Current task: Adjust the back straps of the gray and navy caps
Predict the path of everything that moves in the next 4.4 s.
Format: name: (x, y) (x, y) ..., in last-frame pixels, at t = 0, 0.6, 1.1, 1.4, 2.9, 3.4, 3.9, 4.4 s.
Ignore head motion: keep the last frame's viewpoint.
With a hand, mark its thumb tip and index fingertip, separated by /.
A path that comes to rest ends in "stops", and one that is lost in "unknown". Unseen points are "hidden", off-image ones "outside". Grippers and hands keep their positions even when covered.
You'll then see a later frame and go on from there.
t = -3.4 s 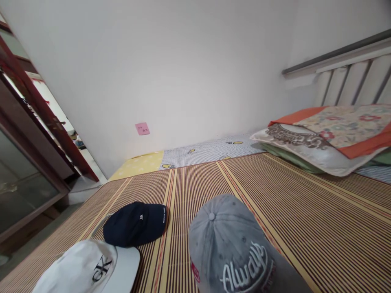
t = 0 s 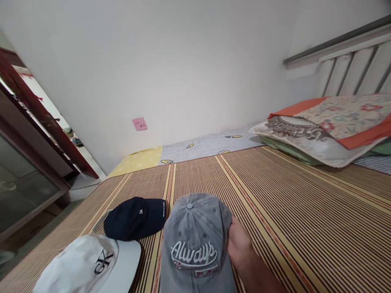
gray baseball cap: (197, 244) (196, 242) (216, 235) (220, 236) (186, 236) (197, 230) (196, 219) (209, 206)
right hand: (214, 205)/(203, 207) (210, 209)/(201, 212) (228, 197)/(217, 194) (230, 200)/(219, 194) (221, 258)/(207, 251) (224, 217)/(215, 215) (223, 219)/(217, 218) (233, 204)/(232, 206)

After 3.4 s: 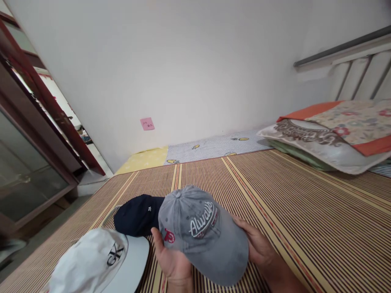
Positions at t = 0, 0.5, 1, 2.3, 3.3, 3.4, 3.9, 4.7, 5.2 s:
gray baseball cap: (203, 230) (202, 219) (216, 207) (262, 172) (263, 173) (263, 173) (261, 172) (261, 172) (264, 172)
left hand: (154, 230)/(163, 212) (170, 221)/(173, 209) (189, 212)/(199, 208) (216, 219)/(224, 219) (219, 220)/(225, 222) (219, 220)/(226, 223) (221, 220)/(227, 224) (223, 223)/(231, 227) (225, 225)/(235, 230)
right hand: (234, 218)/(225, 215) (233, 220)/(226, 219) (243, 206)/(242, 207) (282, 180)/(279, 181) (281, 183)/(280, 184) (281, 182)/(280, 183) (278, 182)/(277, 182) (281, 182)/(279, 182) (285, 181)/(282, 181)

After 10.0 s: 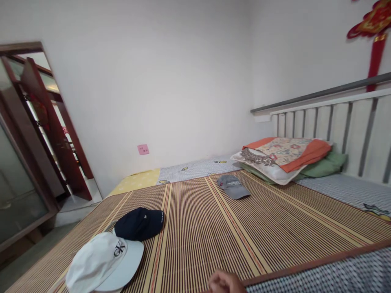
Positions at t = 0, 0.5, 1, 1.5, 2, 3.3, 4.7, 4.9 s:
navy baseball cap: (139, 224) (139, 224) (139, 224) (139, 224) (139, 223) (173, 196) (199, 219) (200, 221)

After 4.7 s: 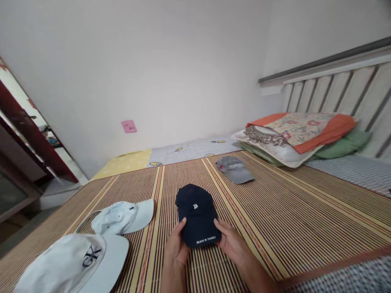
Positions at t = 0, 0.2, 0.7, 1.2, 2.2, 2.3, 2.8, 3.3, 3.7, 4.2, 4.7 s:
navy baseball cap: (197, 214) (197, 216) (200, 218) (200, 220) (199, 200) (200, 200) (202, 222) (205, 225) (205, 225) (205, 223) (205, 222)
left hand: (188, 218)/(189, 214) (187, 218)/(189, 214) (189, 218)/(190, 212) (184, 215)/(191, 211) (185, 220)/(179, 207) (187, 220)/(180, 206) (188, 220)/(188, 226) (194, 236)/(195, 231) (188, 232)/(190, 231) (186, 229)/(190, 226) (184, 223)/(186, 220)
right hand: (213, 218)/(208, 217) (214, 220)/(209, 218) (218, 199)/(213, 201) (212, 204)/(208, 203) (220, 207)/(218, 201) (220, 207)/(218, 198) (217, 212)/(217, 212) (227, 217)/(216, 215) (220, 202)/(215, 205) (212, 227)/(207, 222) (220, 222)/(214, 222)

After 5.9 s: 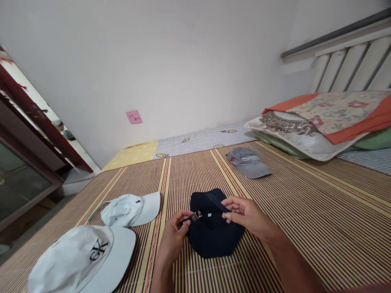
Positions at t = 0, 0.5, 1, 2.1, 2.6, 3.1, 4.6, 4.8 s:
left hand: (192, 219)/(194, 217) (196, 223)/(193, 222) (191, 216)/(188, 221) (190, 215)/(190, 219) (198, 225)/(196, 214) (195, 226)/(201, 217) unknown
right hand: (223, 215)/(221, 208) (239, 205)/(232, 195) (241, 191)/(240, 188) (225, 208)/(230, 217) (221, 220)/(220, 216) (219, 214)/(217, 212) (221, 216)/(221, 224) (221, 216)/(221, 223)

